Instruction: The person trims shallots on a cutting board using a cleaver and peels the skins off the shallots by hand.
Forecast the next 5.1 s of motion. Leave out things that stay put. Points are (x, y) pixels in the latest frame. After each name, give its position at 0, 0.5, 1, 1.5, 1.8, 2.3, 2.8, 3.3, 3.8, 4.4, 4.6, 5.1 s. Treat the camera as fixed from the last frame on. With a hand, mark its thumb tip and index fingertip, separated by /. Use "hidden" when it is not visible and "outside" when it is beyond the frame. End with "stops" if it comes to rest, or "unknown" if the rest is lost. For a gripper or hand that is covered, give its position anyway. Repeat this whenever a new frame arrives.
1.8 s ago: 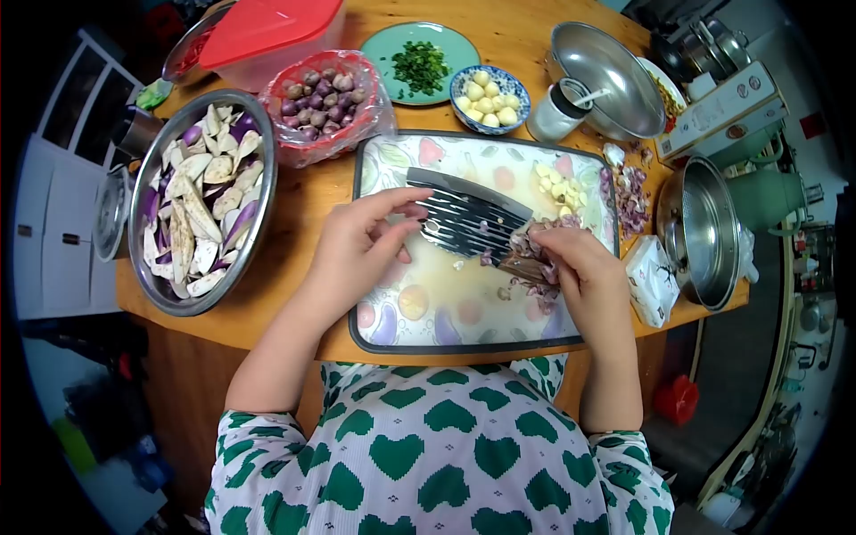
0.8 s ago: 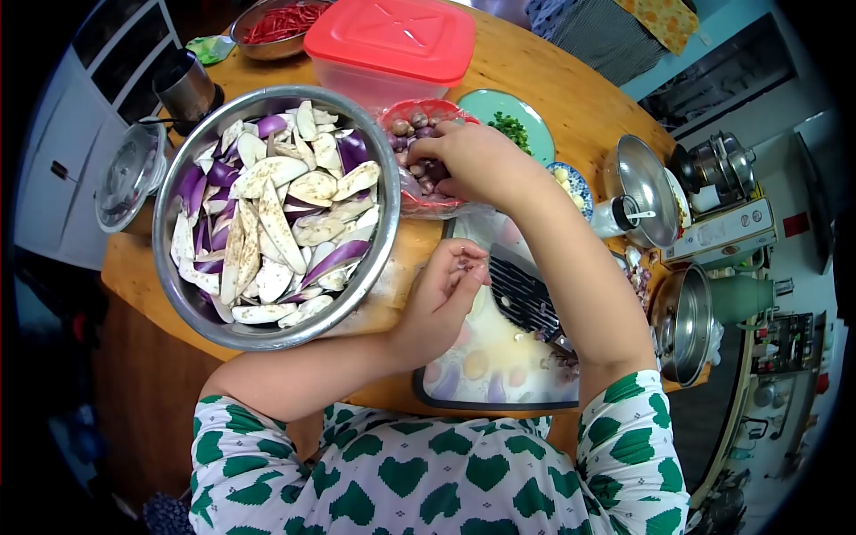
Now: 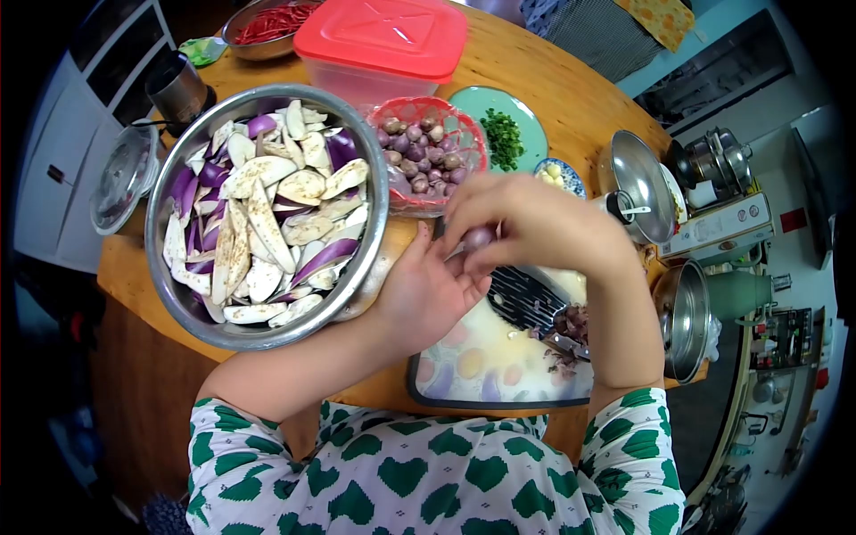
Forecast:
cleaver with wooden handle: (532, 305) (532, 305) (532, 305) (532, 305) (532, 305) (527, 297) (570, 292) (595, 288) (558, 300) (540, 311) (543, 310) (575, 299)
left hand: (429, 224)/(473, 229) (435, 228)/(458, 249) (443, 238)/(456, 251) (451, 238)/(480, 244) (490, 259)/(525, 269) (472, 255)/(485, 272) (508, 301)/(510, 288) (524, 313)/(539, 301) (510, 317)/(518, 299) (502, 342)/(514, 307) (486, 337)/(495, 316) (474, 314)/(473, 309)
right hand: (480, 262)/(460, 241) (452, 210)/(442, 199) (443, 199)/(428, 189) (510, 243)/(490, 239) (518, 322)/(488, 306) (565, 353)/(565, 334) (612, 339)/(614, 310) (620, 347)/(624, 317) (584, 371)/(587, 342) (564, 374)/(564, 343) (565, 370)/(562, 341) (570, 374)/(575, 348)

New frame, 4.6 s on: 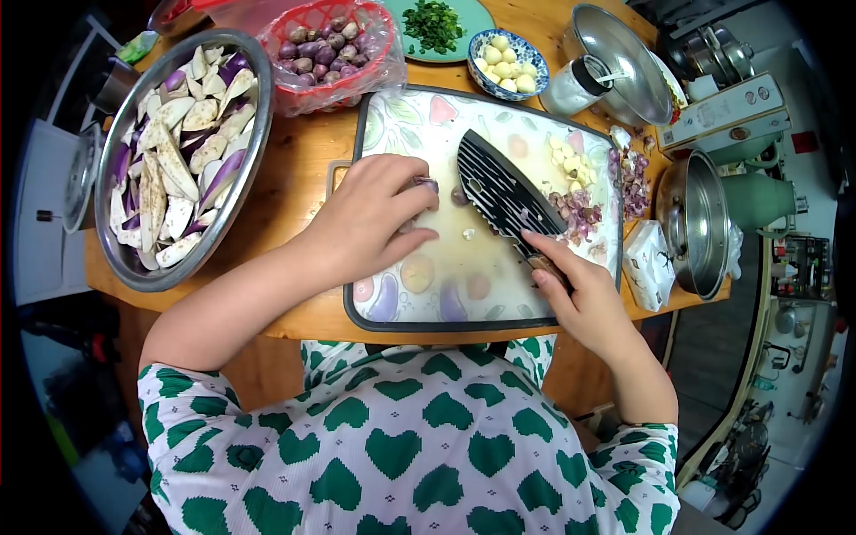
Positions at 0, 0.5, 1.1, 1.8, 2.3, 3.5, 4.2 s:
cleaver with wooden handle: (511, 203) (530, 183) (543, 158) (555, 189) (538, 188) (504, 189) (465, 187)
round purple shallot: (459, 195) (459, 195) (459, 195) (464, 197) (559, 168) stops
purple shallot: hidden hidden hidden hidden (438, 186) (504, 144) (504, 144)
left hand: (426, 237)/(429, 207) (404, 209)/(398, 201) (417, 219)/(409, 205) (458, 208)/(454, 186) (451, 196)/(457, 167) (420, 199)/(403, 174) (399, 233)/(391, 221)
right hand: (540, 275)/(532, 235) (547, 280)/(544, 241) (583, 231)/(567, 195) (597, 242)/(565, 209) (580, 252)/(552, 218) (568, 259)/(537, 220) (486, 265)/(476, 226)

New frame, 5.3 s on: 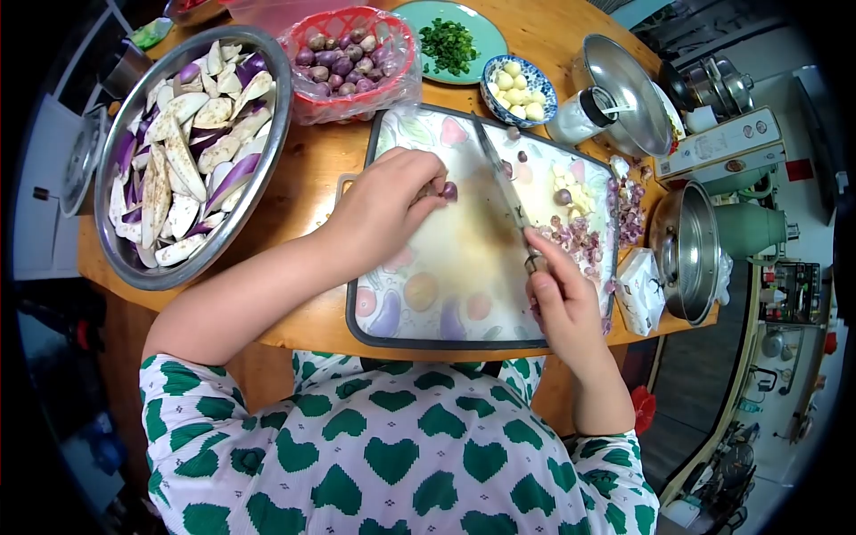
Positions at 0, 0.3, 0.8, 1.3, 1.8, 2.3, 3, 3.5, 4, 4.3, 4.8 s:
cleaver with wooden handle: (510, 198) (481, 226) (478, 220) (495, 202) (519, 207) (495, 213) (497, 196) (556, 170) (511, 218) (517, 212) (493, 206)
purple shallot: (449, 191) (488, 181) (552, 165) stops
purple shallot: hidden hidden hidden hidden hidden (441, 197) (609, 182) stops
brownish shallot: hidden hidden hidden hidden hidden hidden hidden (448, 190) (513, 136) stops
left hand: (435, 201)/(433, 189) (404, 219)/(405, 210) (398, 240)/(396, 230) (405, 241)/(402, 233) (438, 232)/(430, 213) (435, 216)/(430, 196) (402, 237)/(392, 233) (423, 227)/(423, 219) (436, 232)/(424, 211) (429, 227)/(419, 205) (397, 240)/(406, 228)
right hand: (531, 277)/(528, 234) (506, 301)/(497, 266) (515, 291)/(505, 254) (537, 275)/(528, 230) (562, 272)/(538, 238) (532, 285)/(517, 249) (511, 280)/(510, 240) (613, 234)/(576, 196) (571, 278)/(533, 243) (574, 259)/(541, 234) (513, 282)/(504, 244)

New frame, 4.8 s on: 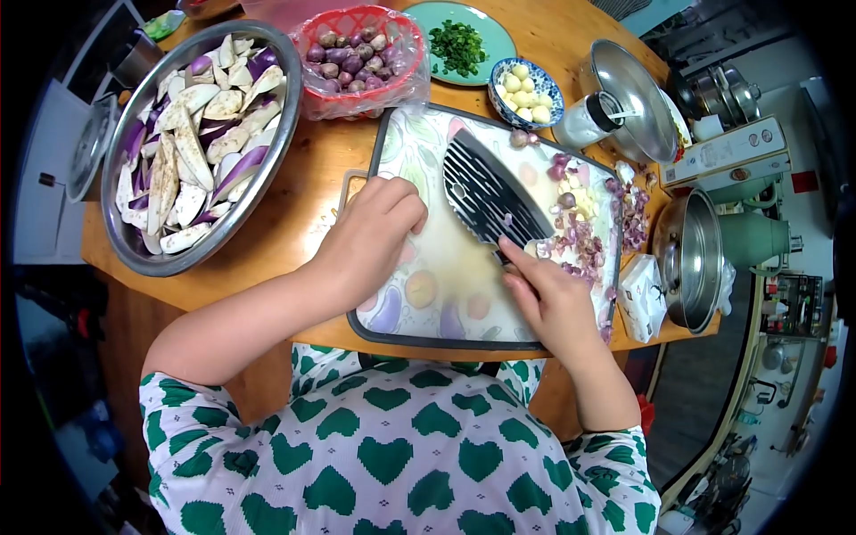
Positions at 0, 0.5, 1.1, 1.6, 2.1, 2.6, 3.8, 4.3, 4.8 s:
cleaver with wooden handle: (496, 206) (526, 170) (562, 183) (520, 200) (502, 196) (478, 211) (497, 197) (459, 243) (542, 189)
brownish shallot: (450, 203) (462, 199) (471, 193) (497, 132) stops
left hand: (400, 237)/(409, 224) (397, 233)/(406, 227) (440, 235)/(450, 230) (448, 227)/(455, 188) (391, 241)/(380, 224) (390, 248)/(376, 233) (397, 232)/(389, 189) (340, 217)/(331, 199) (440, 264)/(445, 228)
right hand: (514, 282)/(507, 244) (541, 268)/(543, 225) (590, 246)/(576, 210) (550, 284)/(543, 241) (512, 294)/(512, 255) (498, 284)/(492, 245) (515, 290)/(512, 249) (494, 312)/(482, 280) (569, 276)/(564, 230)

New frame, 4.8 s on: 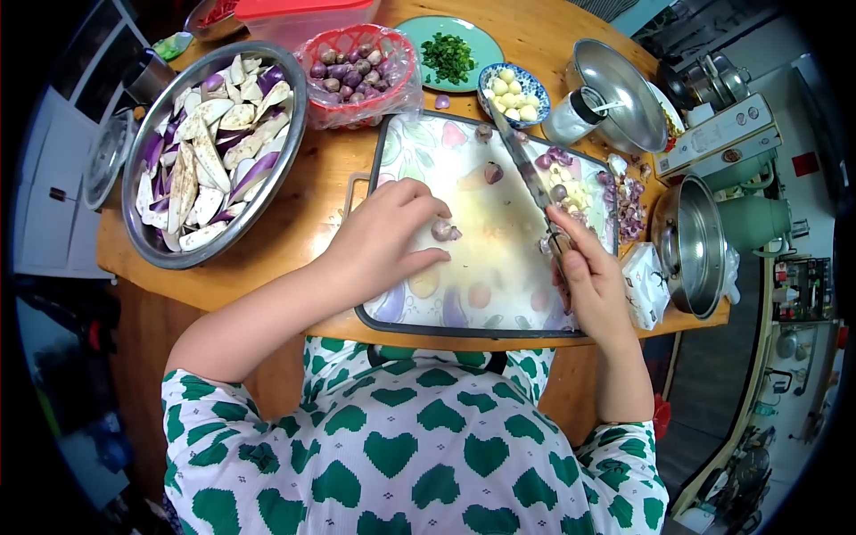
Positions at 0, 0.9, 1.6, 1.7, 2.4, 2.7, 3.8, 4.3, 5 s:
cleaver with wooden handle: (530, 179) (477, 224) (451, 208) stops
pale purple shallot: (443, 230) (520, 174) (549, 190) (547, 197) (344, 197) (267, 294) (442, 217) (576, 190) (567, 205)
left hand: (437, 251)/(440, 218) (513, 189)/(518, 159) (548, 214)/(550, 177) (544, 218)/(542, 183) (315, 190)/(349, 187) (275, 322)/(282, 288) (421, 198)/(444, 215) (568, 202)/(573, 172) (552, 205)/(561, 201)
right hand: (559, 255)/(551, 213) (488, 271)/(493, 254) (563, 199)/(562, 180) (566, 197)/(559, 182) (502, 98)/(403, 129) (197, 156)/(231, 136) (583, 147)/(497, 147) (591, 201)/(587, 183) (578, 213)/(588, 198)

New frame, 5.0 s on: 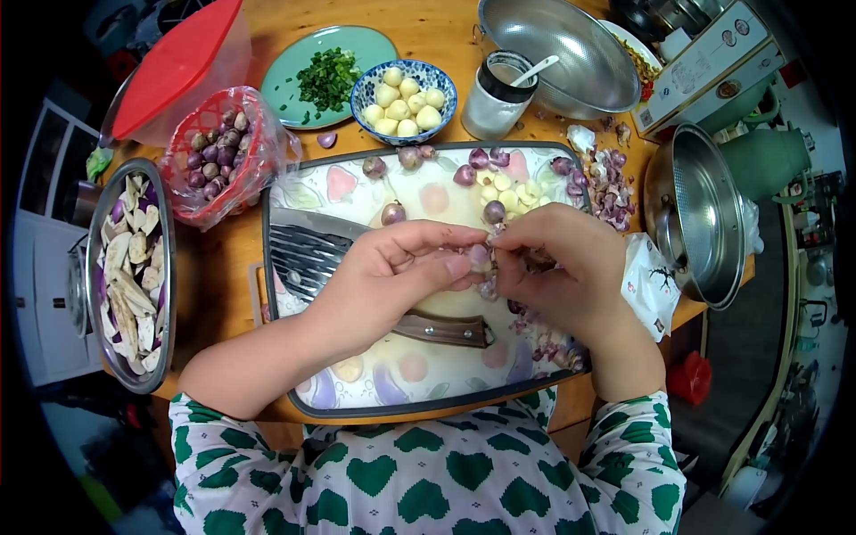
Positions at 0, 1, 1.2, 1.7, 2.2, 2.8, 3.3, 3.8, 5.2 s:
pale purple shallot: (477, 257) (468, 253) (467, 259) (456, 254) (461, 262) (468, 254) (459, 248) (462, 256) (464, 266)
left hand: (456, 262)/(477, 243) (459, 268)/(471, 233) (461, 285)/(467, 243) (455, 287)/(443, 242) (464, 294)/(451, 263) (461, 281)/(441, 232) (443, 260)/(446, 233) (458, 283)/(457, 228) (453, 283)/(447, 246)
right hand: (502, 258)/(505, 240) (497, 270)/(495, 253) (495, 269)/(497, 254) (500, 263)/(500, 242) (488, 270)/(477, 251) (494, 270)/(495, 255) (494, 268)/(496, 245) (484, 281)/(480, 257) (493, 284)/(494, 265)

